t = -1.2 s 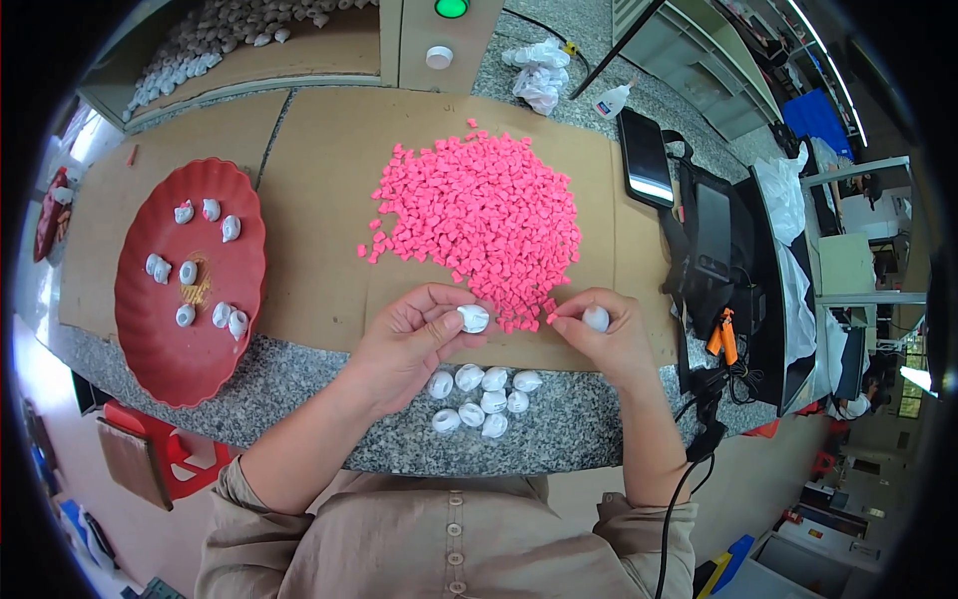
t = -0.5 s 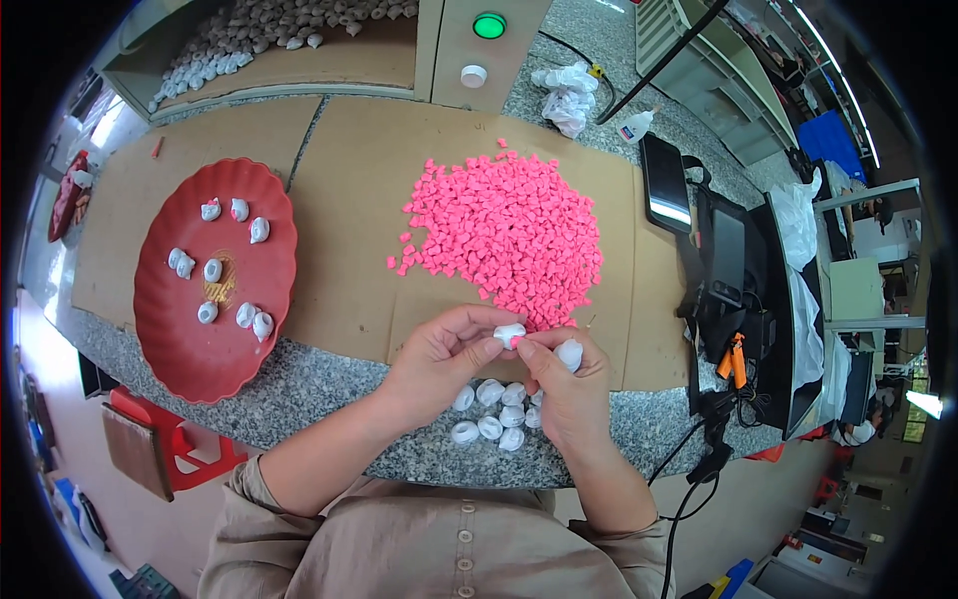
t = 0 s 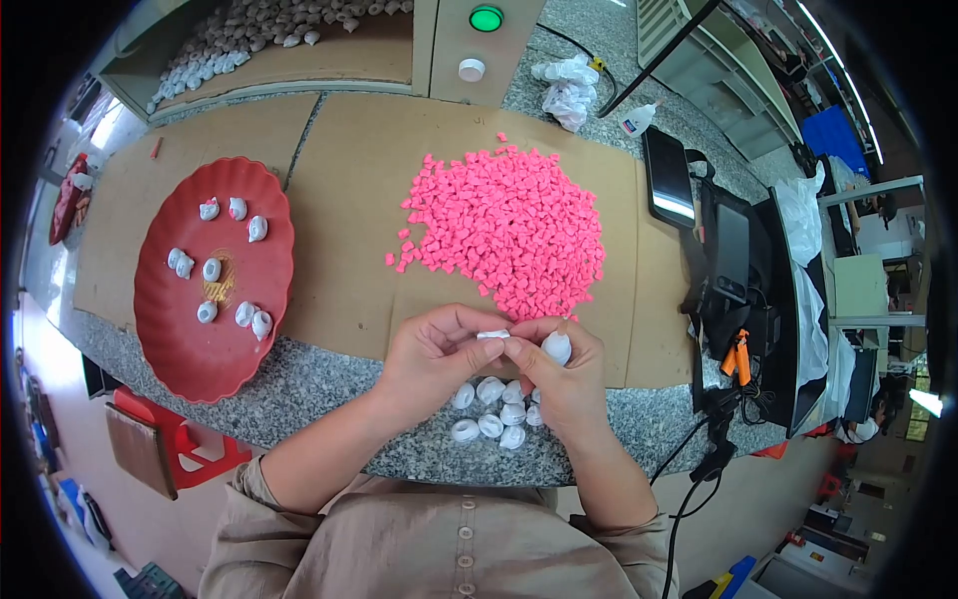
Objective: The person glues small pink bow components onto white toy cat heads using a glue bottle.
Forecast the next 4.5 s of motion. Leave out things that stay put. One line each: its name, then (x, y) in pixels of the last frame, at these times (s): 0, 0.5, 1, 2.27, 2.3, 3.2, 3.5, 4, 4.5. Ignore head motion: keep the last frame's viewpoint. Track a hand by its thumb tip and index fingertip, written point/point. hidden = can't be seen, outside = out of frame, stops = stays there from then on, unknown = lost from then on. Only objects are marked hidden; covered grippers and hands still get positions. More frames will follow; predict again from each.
translucent glue bottle: (557, 347) (567, 353) (566, 322) (588, 359) (589, 359) (571, 382) (574, 381) (588, 364) (589, 352)
white toy cat head: (494, 335) (493, 348) hidden (224, 297) stops
white toy cat head: (489, 389) (489, 389) (489, 389) (488, 342) stops
left hand: (495, 343)/(505, 328) (503, 343)/(513, 333) (274, 286)/(269, 271) (473, 333)/(494, 323) stops
right hand: (513, 340)/(514, 336) (521, 343)/(523, 339) (579, 314)/(575, 300) (581, 359)/(598, 338) (581, 359)/(598, 338) (543, 386)/(585, 359) (546, 385)/(589, 358) (578, 360)/(600, 342) (591, 345)/(599, 330)

